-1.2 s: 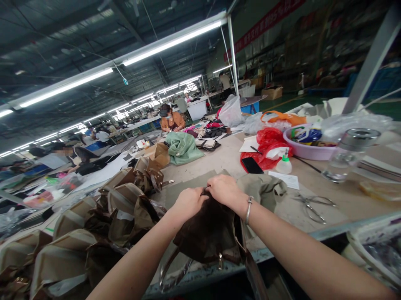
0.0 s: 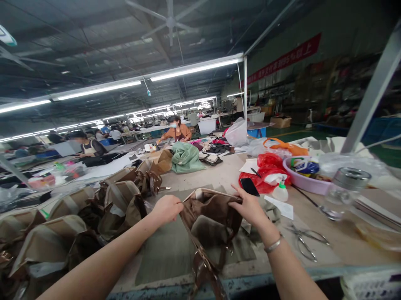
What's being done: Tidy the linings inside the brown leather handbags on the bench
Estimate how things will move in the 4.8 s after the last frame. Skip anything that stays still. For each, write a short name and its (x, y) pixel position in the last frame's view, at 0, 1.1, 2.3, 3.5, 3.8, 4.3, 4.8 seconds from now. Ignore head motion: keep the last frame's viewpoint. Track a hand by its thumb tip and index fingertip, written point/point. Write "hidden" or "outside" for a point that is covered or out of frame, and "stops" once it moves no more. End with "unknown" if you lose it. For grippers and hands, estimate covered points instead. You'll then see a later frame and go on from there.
brown leather handbag: (212, 227) (212, 228) (209, 225) (215, 227) (215, 227) (213, 226) (225, 226)
left hand: (179, 207)/(177, 216) (216, 199)/(211, 200) (215, 196)/(209, 199) (216, 195)/(212, 198) (216, 194)/(213, 197) (216, 194)/(213, 197) (219, 207)/(215, 197)
right hand: (232, 204)/(231, 186) (229, 199)/(225, 199) (223, 198)/(222, 201) (233, 199)/(236, 206) (232, 199)/(237, 207) (226, 198)/(228, 201) (241, 202)/(245, 207)

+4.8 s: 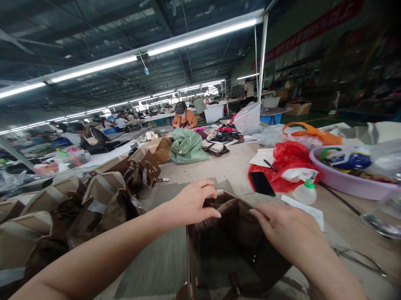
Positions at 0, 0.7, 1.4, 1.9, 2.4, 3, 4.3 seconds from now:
brown leather handbag: (229, 248) (238, 245) (232, 245) (232, 243) (234, 247) (235, 252) (236, 263)
left hand: (222, 217)/(216, 200) (231, 194)/(222, 196) (230, 192)/(222, 196) (231, 192)/(223, 195) (236, 198)/(228, 192) (225, 202)/(225, 187) (229, 201)/(226, 197)
right hand: (255, 211)/(261, 219) (262, 212)/(269, 219) (247, 206)/(254, 208) (250, 202)/(256, 211) (246, 199)/(253, 206) (266, 220)/(273, 227) (236, 204)/(246, 214)

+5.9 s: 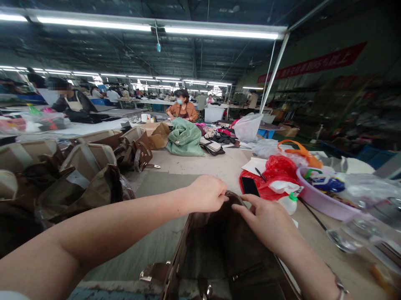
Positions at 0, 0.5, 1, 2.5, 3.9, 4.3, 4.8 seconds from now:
brown leather handbag: (223, 252) (223, 248) (215, 249) (221, 248) (225, 246) (217, 245) (218, 244)
left hand: (228, 198)/(220, 199) (229, 203)/(220, 197) (219, 210)/(210, 197) (219, 194)/(216, 196) (217, 193)/(216, 195) (218, 199)/(209, 194) (219, 196)/(206, 199)
right hand: (237, 205)/(239, 202) (234, 196)/(237, 204) (234, 195)/(240, 205) (234, 195)/(238, 204) (230, 195)/(227, 190) (228, 190)/(229, 194) (229, 190)/(230, 195)

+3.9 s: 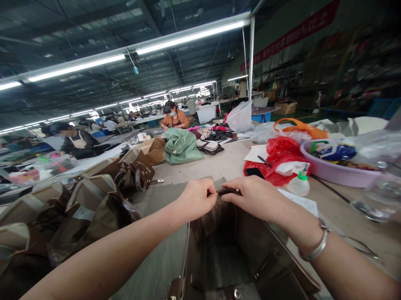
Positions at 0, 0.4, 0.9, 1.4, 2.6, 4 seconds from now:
brown leather handbag: (232, 250) (223, 250) (225, 249) (225, 248) (225, 261) (225, 261)
left hand: (213, 195)/(213, 197) (215, 201)/(207, 198) (215, 197)/(204, 204) (215, 197)/(205, 204) (212, 198)/(208, 196) (205, 203)/(200, 204)
right hand: (226, 194)/(223, 190) (224, 189)/(228, 193) (224, 189)/(229, 193) (221, 190)/(224, 195) (215, 191)/(221, 193) (227, 192)/(236, 196)

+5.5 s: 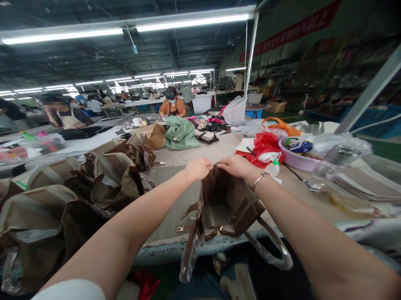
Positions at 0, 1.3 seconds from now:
brown leather handbag: (226, 204) (218, 201)
left hand: (212, 167)/(208, 170) (175, 191)/(187, 191)
right hand: (218, 165)/(220, 168) (262, 212)/(254, 207)

